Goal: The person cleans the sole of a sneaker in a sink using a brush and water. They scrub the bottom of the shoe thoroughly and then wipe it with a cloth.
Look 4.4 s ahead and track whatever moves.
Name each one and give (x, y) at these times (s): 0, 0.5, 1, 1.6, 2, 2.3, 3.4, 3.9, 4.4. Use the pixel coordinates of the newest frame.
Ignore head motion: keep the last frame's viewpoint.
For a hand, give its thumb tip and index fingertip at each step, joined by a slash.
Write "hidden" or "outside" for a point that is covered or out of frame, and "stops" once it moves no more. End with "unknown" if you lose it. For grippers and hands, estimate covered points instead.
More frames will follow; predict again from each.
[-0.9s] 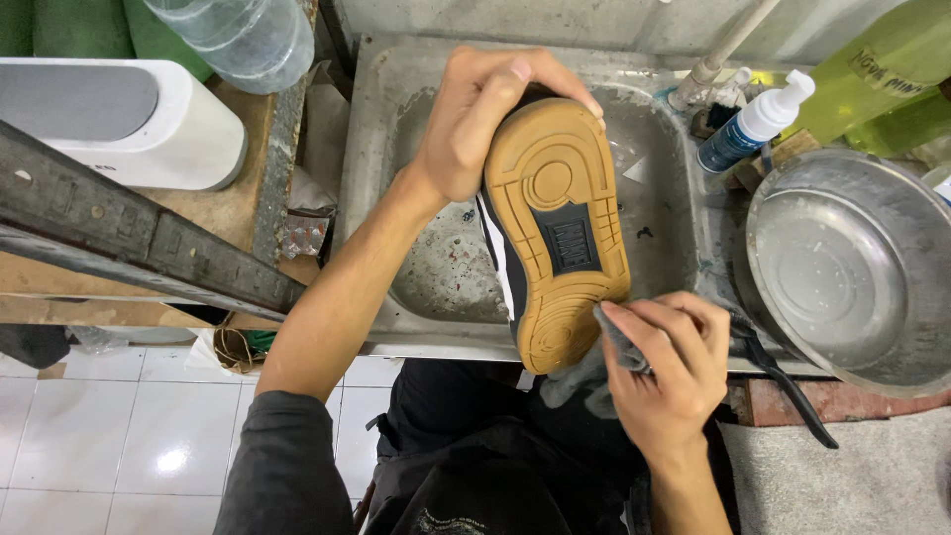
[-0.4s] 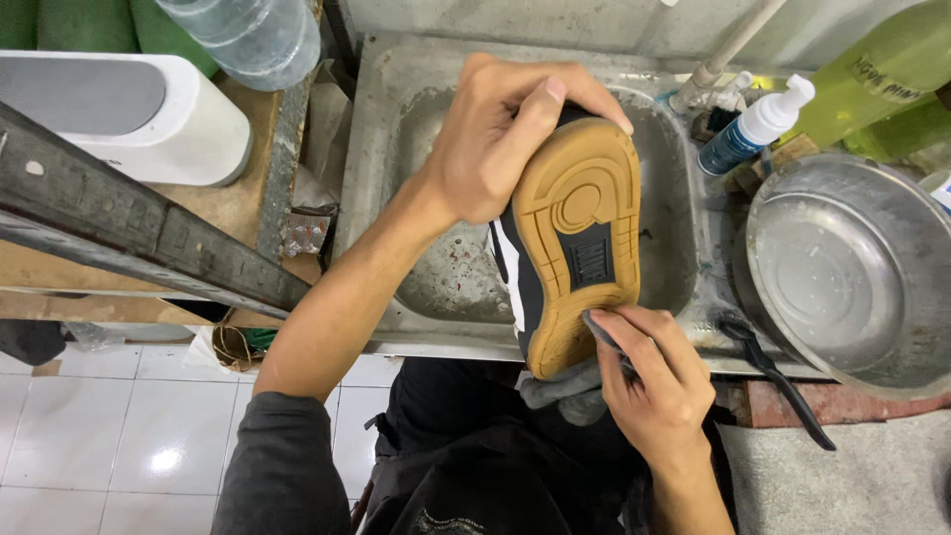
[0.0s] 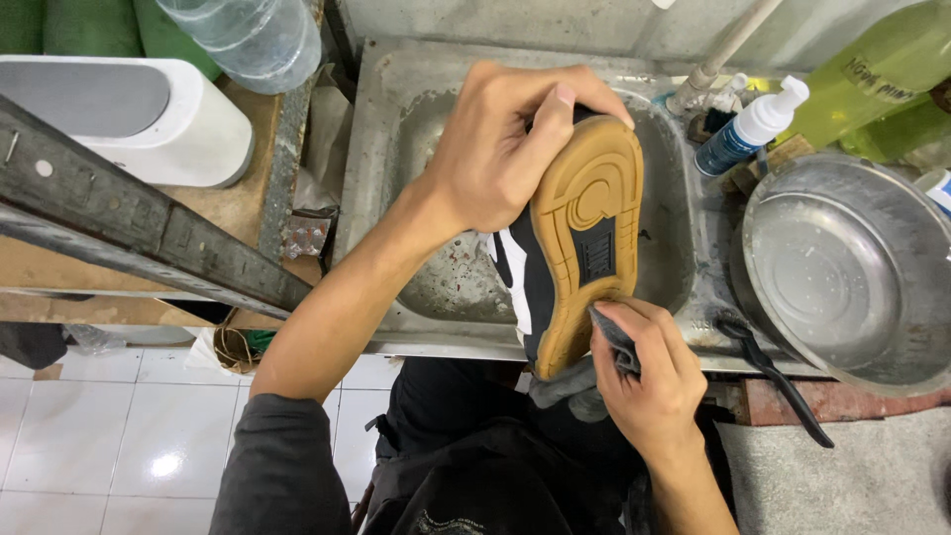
black and white sneaker with gum sole: (576, 244) (575, 249) (576, 251) (583, 248) (575, 250) (583, 248) (604, 259) (574, 225) (542, 212)
gray cloth: (585, 380) (585, 382) (584, 381) (584, 382) (584, 382) (586, 380) (577, 385) (584, 417) (574, 416)
left hand: (574, 95)/(622, 136) (584, 106)/(627, 144) (584, 111)/(628, 147) (592, 112)/(633, 146) (580, 117)/(620, 143) (590, 119)/(625, 145) (615, 130)/(648, 145) (547, 69)/(608, 109) (493, 59)/(555, 102)
right hand: (604, 322)/(603, 313) (603, 320)/(612, 314) (615, 321)/(611, 316) (608, 326)/(609, 319) (614, 318)/(615, 309) (619, 315)/(618, 307) (597, 344)/(594, 335) (673, 429)/(669, 424) (624, 413)/(615, 406)

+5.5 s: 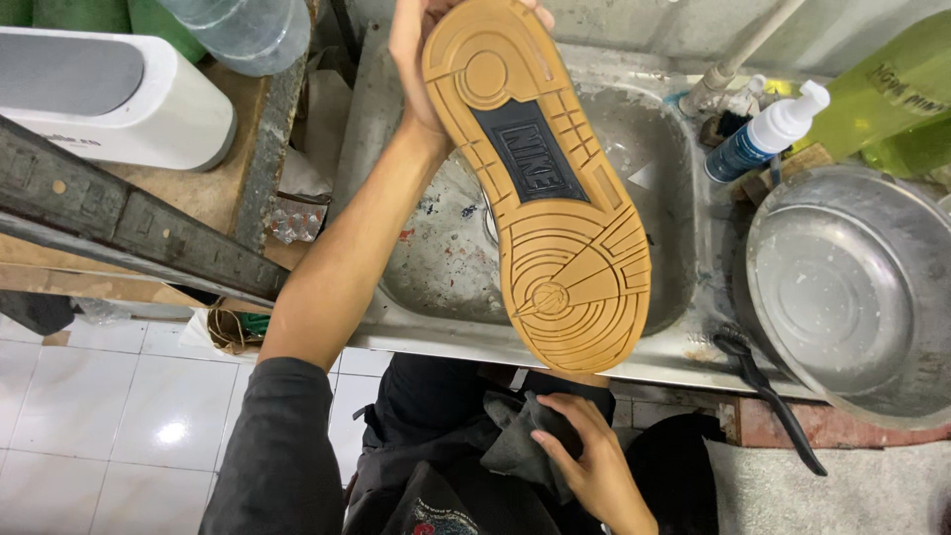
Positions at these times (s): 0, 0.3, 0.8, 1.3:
black and white sneaker with gum sole: (538, 175) (555, 169) (570, 178) (664, 238)
left hand: (452, 4)/(488, 16) outside/(458, 16) outside/(490, 14) (595, 68)/(655, 110)
right hand: (536, 444)/(538, 408) (547, 453)/(547, 413) (613, 411)/(613, 397) (702, 454)/(706, 431)

